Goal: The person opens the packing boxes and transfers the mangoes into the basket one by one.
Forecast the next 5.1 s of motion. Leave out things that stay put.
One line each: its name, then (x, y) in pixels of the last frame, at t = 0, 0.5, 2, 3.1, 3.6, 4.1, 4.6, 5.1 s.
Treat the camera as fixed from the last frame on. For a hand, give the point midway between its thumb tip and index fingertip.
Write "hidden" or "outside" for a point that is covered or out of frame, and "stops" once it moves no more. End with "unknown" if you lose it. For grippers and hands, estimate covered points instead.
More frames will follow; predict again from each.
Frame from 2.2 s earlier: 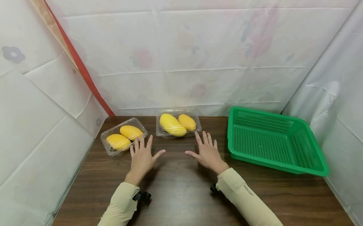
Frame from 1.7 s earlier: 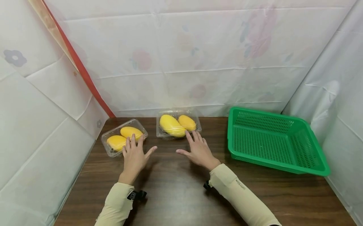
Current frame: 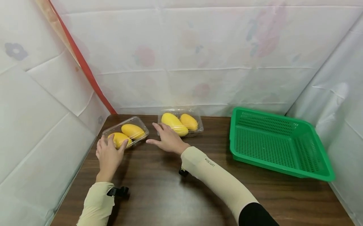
clear plastic clamshell box: (125, 134) (125, 134) (124, 134) (124, 143) (128, 147) (129, 152) (133, 158) (144, 159)
yellow mango: (133, 131) (133, 131) (131, 131) (132, 139) (136, 144) (137, 149) (141, 155) (153, 155)
left hand: (114, 137) (105, 136) (101, 137) (98, 146) (102, 150) (103, 157) (107, 162) (119, 162)
right hand: (144, 133) (135, 132) (130, 135) (131, 142) (136, 147) (138, 153) (142, 160) (154, 161)

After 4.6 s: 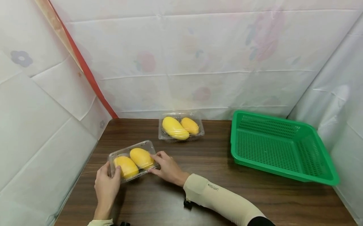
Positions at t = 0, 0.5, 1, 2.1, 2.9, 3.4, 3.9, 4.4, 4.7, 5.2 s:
clear plastic clamshell box: (134, 161) (145, 162) (161, 161) (175, 158) stops
yellow mango: (142, 158) (154, 159) (168, 159) (181, 157) stops
left hand: (108, 165) (120, 165) (137, 162) (153, 156) (152, 156) (149, 158) (151, 165) (169, 179) (176, 179) (179, 175)
right hand: (143, 163) (155, 164) (171, 166) (184, 166) (189, 163) (190, 165) (192, 167) stops

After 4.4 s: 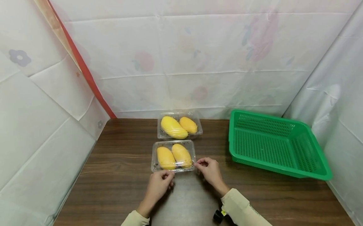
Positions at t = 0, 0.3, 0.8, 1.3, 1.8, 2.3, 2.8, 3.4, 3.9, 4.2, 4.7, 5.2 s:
left hand: (169, 177) (175, 177) (178, 173) (180, 172) (182, 172) (183, 172) (183, 171) (184, 172) (183, 172) (179, 172) (166, 173) (159, 174)
right hand: (191, 165) (191, 165) (191, 166) (190, 167) (190, 168) (189, 168) (188, 169) (187, 161) (187, 160) (187, 158) (186, 158) (185, 161)

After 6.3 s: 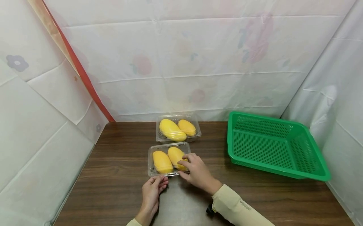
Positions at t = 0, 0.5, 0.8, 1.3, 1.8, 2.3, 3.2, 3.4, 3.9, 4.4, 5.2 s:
clear plastic clamshell box: (170, 159) (171, 160) (172, 161) (174, 162) (174, 162) (179, 165) (179, 165) (179, 165) (179, 165) (180, 162) (181, 161)
left hand: (159, 177) (161, 178) (162, 179) (163, 180) (163, 179) (165, 184) (152, 169) (152, 167) (155, 166) (155, 169) (156, 171)
right hand: (173, 169) (165, 172) (164, 173) (161, 173) (161, 170) (167, 150) (169, 151) (169, 151) (169, 150) (175, 138) (179, 147)

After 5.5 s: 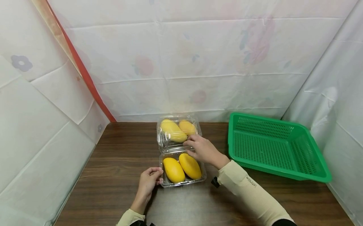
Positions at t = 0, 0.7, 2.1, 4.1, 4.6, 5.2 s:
right hand: (180, 150) (180, 155) (179, 165) stops

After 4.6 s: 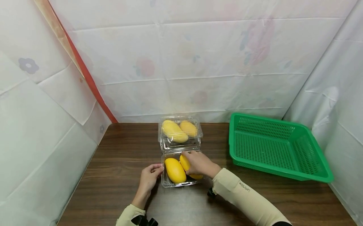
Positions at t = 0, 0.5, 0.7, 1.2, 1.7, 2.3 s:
yellow mango: (191, 166) (191, 166) (191, 165) (191, 164) (193, 161) (198, 154)
right hand: (179, 164) (178, 164) (178, 164) (179, 163) (181, 159) (186, 152)

